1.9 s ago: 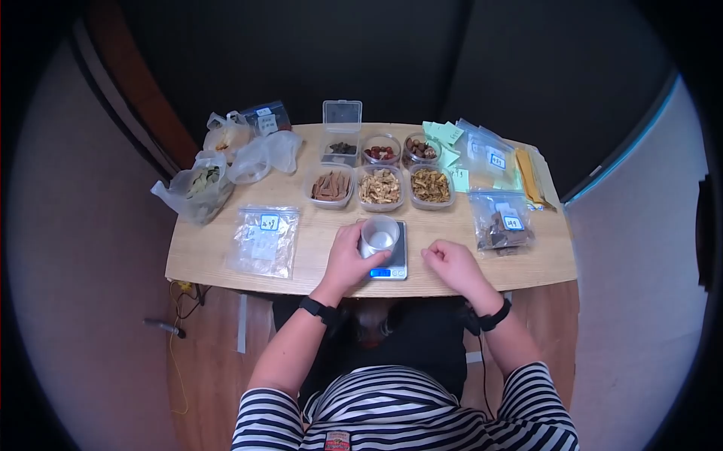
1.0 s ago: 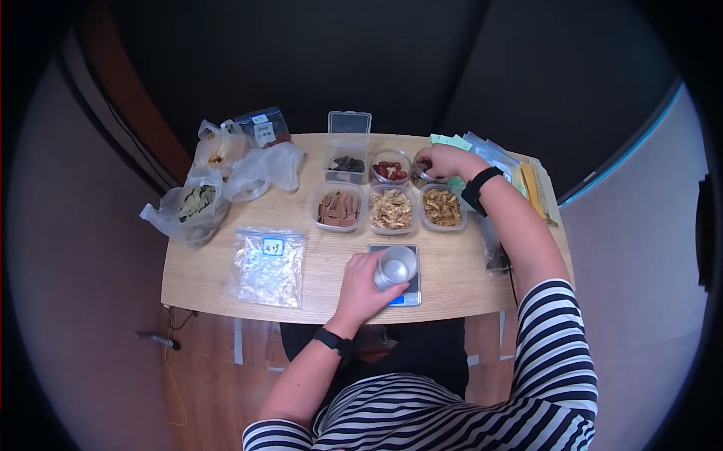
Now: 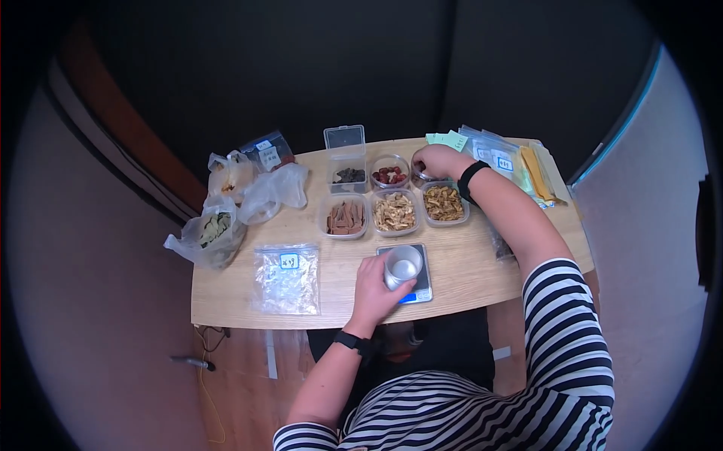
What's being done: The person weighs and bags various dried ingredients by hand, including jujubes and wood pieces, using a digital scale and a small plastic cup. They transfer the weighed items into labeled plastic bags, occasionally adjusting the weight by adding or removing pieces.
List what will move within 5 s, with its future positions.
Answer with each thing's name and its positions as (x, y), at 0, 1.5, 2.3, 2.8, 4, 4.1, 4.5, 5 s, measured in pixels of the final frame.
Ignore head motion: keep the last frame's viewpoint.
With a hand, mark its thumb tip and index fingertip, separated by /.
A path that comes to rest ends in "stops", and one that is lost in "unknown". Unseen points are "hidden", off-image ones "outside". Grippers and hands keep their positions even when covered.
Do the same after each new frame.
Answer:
handful of brown dried fruit pieces: (420, 167) (419, 157) (401, 257) (403, 268) stops
left hand: (411, 284)/(392, 253) (412, 282)/(393, 254) (412, 285)/(394, 255) (412, 285)/(396, 255) (371, 259)/(376, 278) (370, 260)/(376, 277) (371, 260)/(378, 269) (371, 261)/(378, 264)
right hand: (426, 174)/(416, 166) (410, 168)/(405, 163) (400, 272)/(389, 261) (407, 269)/(395, 259) (441, 267)/(455, 279) stops

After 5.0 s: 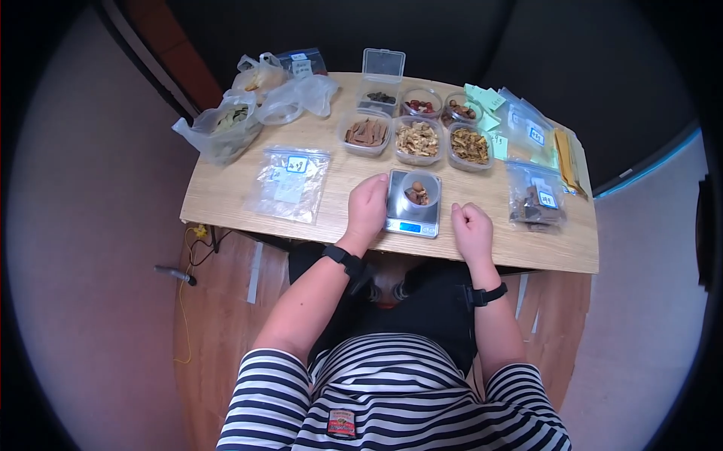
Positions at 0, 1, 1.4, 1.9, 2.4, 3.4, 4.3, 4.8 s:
handful of red jujubes: (420, 107) (420, 107) (420, 107) (412, 105) (412, 105) (423, 119) (425, 179) (425, 179)
left hand: (384, 178)/(390, 186) (381, 177)/(384, 195) (382, 178)/(382, 198) (382, 178)/(381, 199) (384, 180)/(384, 197) (387, 178)/(386, 194) stops
right hand: (454, 205)/(464, 223) (458, 179)/(467, 196) (425, 103)/(428, 102) (413, 109)/(414, 107) (415, 111)/(414, 110) (416, 133)/(411, 126) (421, 192)/(416, 178) (424, 193)/(419, 179)

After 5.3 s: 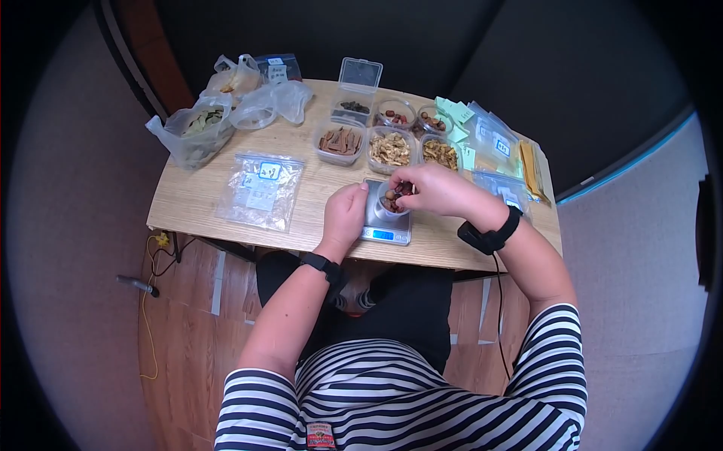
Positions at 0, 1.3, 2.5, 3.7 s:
handful of red jujubes: (402, 189) (400, 193) (392, 205) (392, 205)
right hand: (401, 203)/(396, 188) (400, 205)/(393, 192) (395, 188)/(412, 190) (386, 192)/(409, 193)

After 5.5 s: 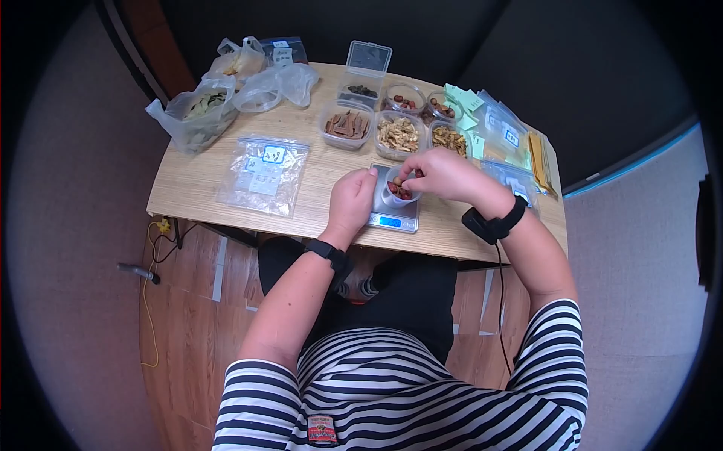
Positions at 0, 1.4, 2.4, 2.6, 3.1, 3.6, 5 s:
left hand: (373, 171)/(370, 188) (373, 170)/(370, 187) (406, 210)/(396, 173) (405, 206)/(393, 168) stops
right hand: (408, 186)/(405, 179) (414, 183)/(415, 183) (405, 192)/(402, 186) (411, 186)/(407, 184) (407, 193)/(406, 191) (405, 194)/(404, 191) (415, 187)/(420, 185)

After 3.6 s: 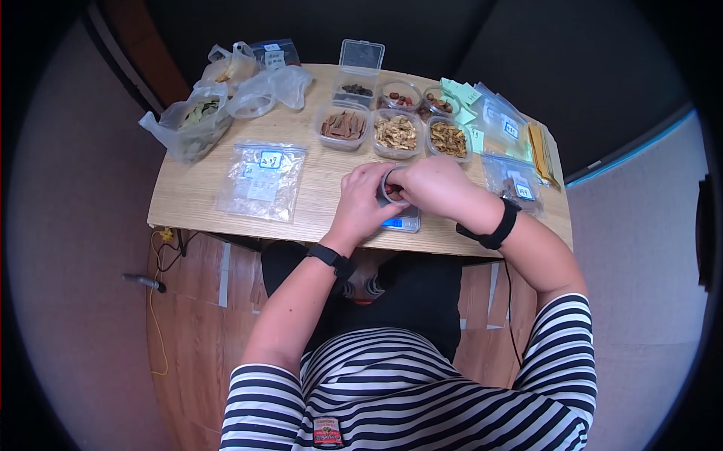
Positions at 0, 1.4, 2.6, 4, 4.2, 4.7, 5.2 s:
left hand: (406, 205)/(393, 166) (403, 204)/(391, 166) (392, 185)/(369, 155) (355, 164)/(366, 183) (356, 164)/(367, 182) (354, 161)/(363, 177) (306, 182)/(291, 178)
right hand: (405, 194)/(404, 190) (414, 186)/(420, 183) (417, 157)/(419, 158) (441, 135)/(455, 155) (450, 186)/(457, 205) (441, 195)/(448, 208) (444, 196)/(449, 208)

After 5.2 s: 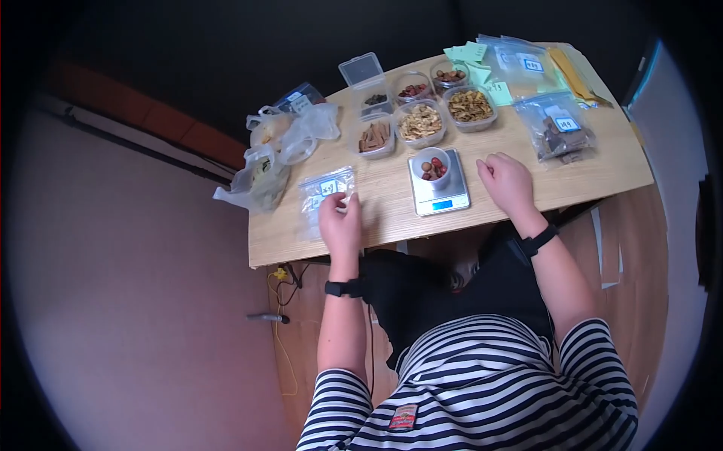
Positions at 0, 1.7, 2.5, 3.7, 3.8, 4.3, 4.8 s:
clear labeled zip bag: (329, 203) (369, 203) (365, 208) (391, 237) (396, 240) (396, 236) (375, 220)
left hand: (355, 197)/(344, 198) (394, 203)/(385, 215) (388, 204)/(386, 213) (398, 252)/(397, 259) (404, 255)/(402, 261) (370, 249)/(372, 259) (359, 237)/(361, 247)
right hand: (481, 163)/(492, 173) (481, 163)/(491, 173) (481, 162)/(492, 172) (425, 277)/(421, 253) (426, 280)/(421, 255) (428, 274)/(426, 248) (451, 218)/(456, 188)

